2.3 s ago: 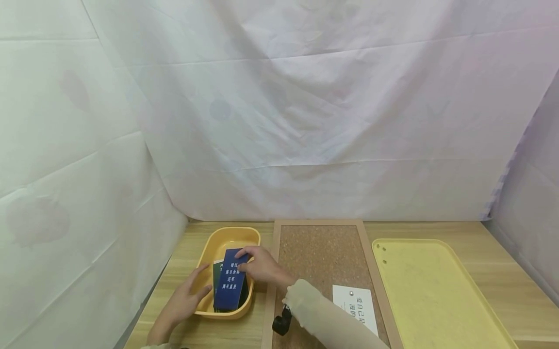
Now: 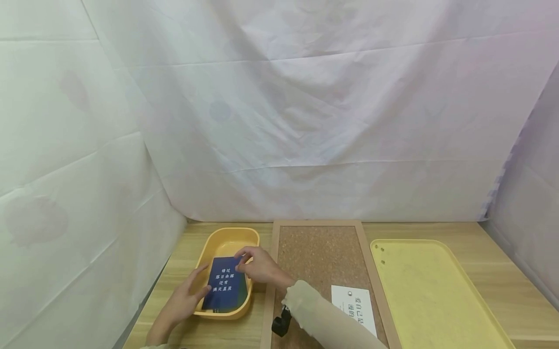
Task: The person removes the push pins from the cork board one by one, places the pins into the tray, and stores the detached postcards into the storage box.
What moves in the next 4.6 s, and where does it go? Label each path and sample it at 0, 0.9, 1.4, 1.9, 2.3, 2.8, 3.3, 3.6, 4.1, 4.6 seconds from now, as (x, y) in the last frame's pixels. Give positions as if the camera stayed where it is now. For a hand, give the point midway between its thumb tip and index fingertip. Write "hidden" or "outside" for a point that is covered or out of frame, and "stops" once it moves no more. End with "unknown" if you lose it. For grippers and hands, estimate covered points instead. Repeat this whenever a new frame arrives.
right hand: (234, 267) (250, 266) (268, 270) (281, 272) (293, 272) (304, 271) (317, 275) (323, 277) (336, 279) (346, 284)

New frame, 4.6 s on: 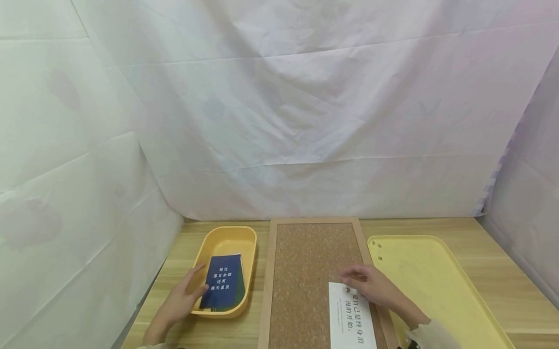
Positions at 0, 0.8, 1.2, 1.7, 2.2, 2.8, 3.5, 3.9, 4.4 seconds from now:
left hand: (205, 276) (205, 275) (205, 274) (204, 274) (199, 269) (209, 262) (238, 264) (252, 266) (273, 277)
right hand: (343, 281) (348, 290) (348, 290) (348, 293) stops

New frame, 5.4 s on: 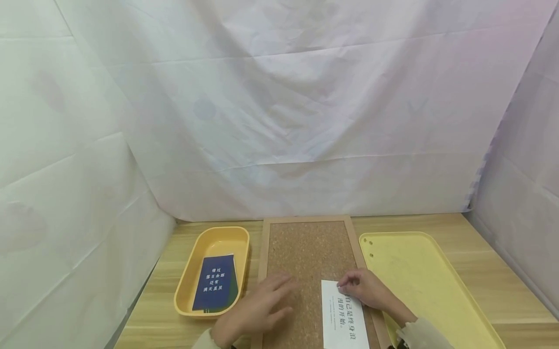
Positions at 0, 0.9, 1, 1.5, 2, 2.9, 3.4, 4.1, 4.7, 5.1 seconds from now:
left hand: (297, 299) (319, 320) (322, 322) (335, 333) (341, 336) (344, 340) stops

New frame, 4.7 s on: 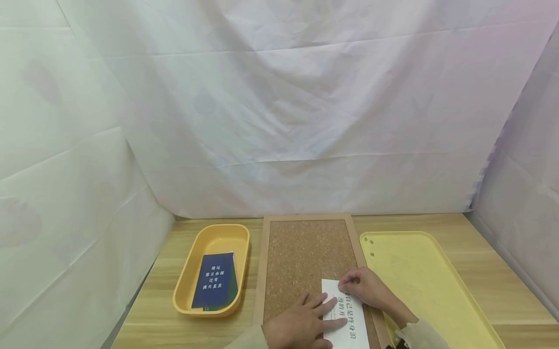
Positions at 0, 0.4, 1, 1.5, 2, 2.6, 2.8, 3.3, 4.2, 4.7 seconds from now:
small metal push pin: hidden hidden hidden hidden hidden hidden hidden (343, 285) (350, 279) (360, 276)
right hand: (342, 291) (342, 290) (342, 293) (342, 292) (342, 292) (343, 289) (343, 289) (345, 289) (354, 282) (363, 279)

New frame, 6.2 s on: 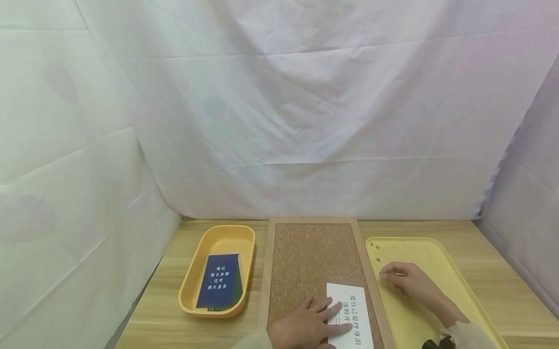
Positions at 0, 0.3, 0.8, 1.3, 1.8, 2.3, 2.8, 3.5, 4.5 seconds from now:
right hand: (385, 278) (386, 277) (388, 277) (388, 279) (387, 280) (387, 281) (387, 279) (371, 283) (359, 293)

